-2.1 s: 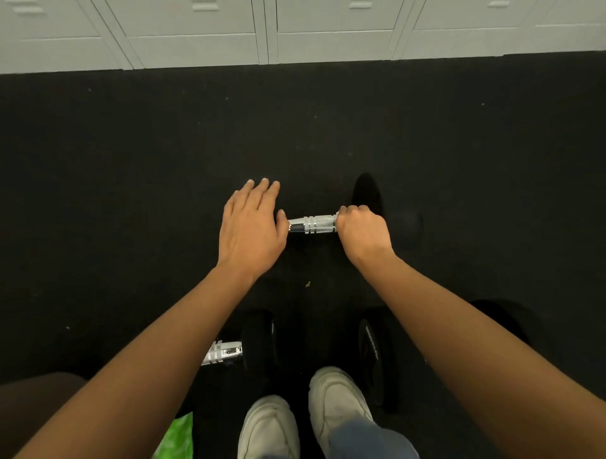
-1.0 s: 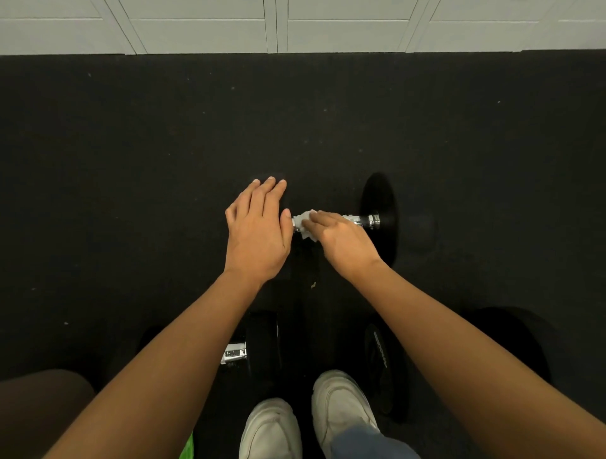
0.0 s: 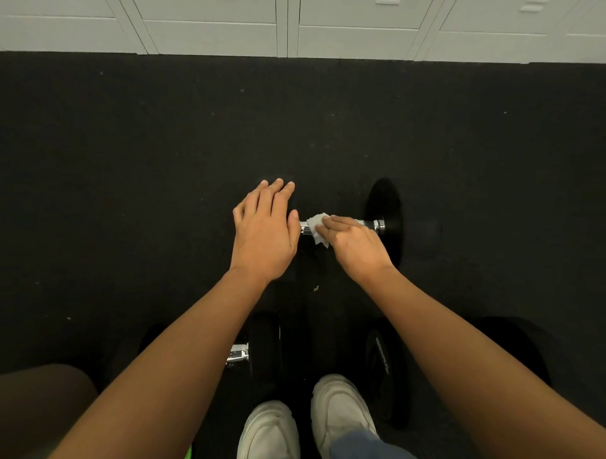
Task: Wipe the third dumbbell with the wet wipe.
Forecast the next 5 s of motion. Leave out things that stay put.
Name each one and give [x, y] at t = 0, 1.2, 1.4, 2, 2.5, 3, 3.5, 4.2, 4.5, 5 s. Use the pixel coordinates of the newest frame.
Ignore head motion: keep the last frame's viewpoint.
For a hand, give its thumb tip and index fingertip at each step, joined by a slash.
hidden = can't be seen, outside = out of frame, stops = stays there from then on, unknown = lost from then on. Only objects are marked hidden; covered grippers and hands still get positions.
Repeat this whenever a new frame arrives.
white wet wipe: [320, 228] [342, 221] [323, 224] [311, 223] [315, 225] [320, 229] [319, 229] [336, 229] [341, 227] [323, 225]
right hand: [336, 243]/[315, 214] [355, 230]/[350, 218] [335, 230]/[324, 213] [327, 229]/[312, 210] [331, 235]/[309, 209] [343, 250]/[317, 226] [331, 247]/[313, 220] [351, 244]/[336, 226] [355, 240]/[341, 223] [335, 228]/[323, 212]

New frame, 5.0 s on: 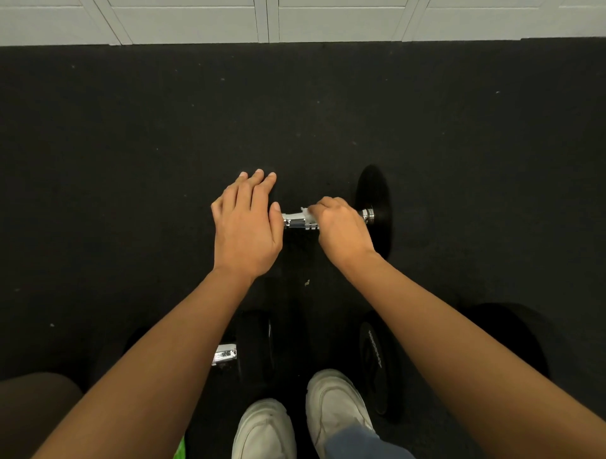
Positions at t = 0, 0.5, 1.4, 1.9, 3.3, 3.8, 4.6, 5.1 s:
white wet wipe: [310, 217] [310, 216] [335, 185] [333, 217] [348, 215] [350, 216] [352, 217] [344, 222]
left hand: [274, 202]/[268, 176] [274, 202]/[268, 176] [339, 186]/[327, 175] [323, 215]/[327, 198] [329, 248]/[345, 222] [344, 232]/[352, 212] [348, 225]/[353, 208] [335, 214]/[341, 202]
right hand: [322, 220]/[309, 204] [324, 223]/[309, 206] [341, 194]/[333, 172] [381, 197]/[379, 168] [382, 199]/[390, 167] [382, 199]/[390, 168] [382, 199]/[389, 168] [375, 208]/[381, 170]

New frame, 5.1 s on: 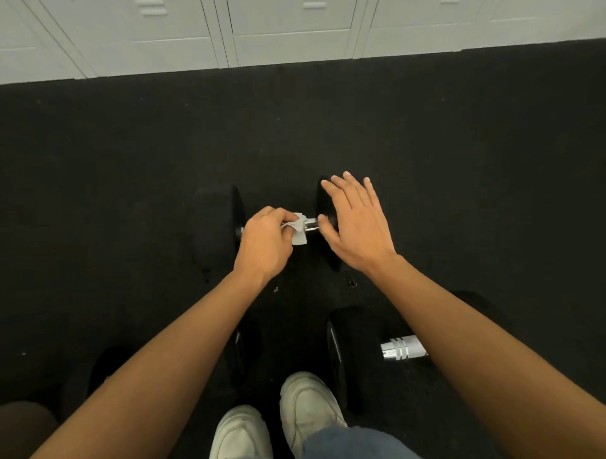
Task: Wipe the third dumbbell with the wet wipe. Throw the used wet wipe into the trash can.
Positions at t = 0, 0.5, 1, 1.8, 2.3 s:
white wet wipe: [297, 228] [231, 213] outside hidden outside
left hand: [288, 222]/[294, 210] [218, 207]/[231, 189] outside unknown
right hand: [322, 213]/[326, 178] [245, 217]/[243, 165] outside unknown

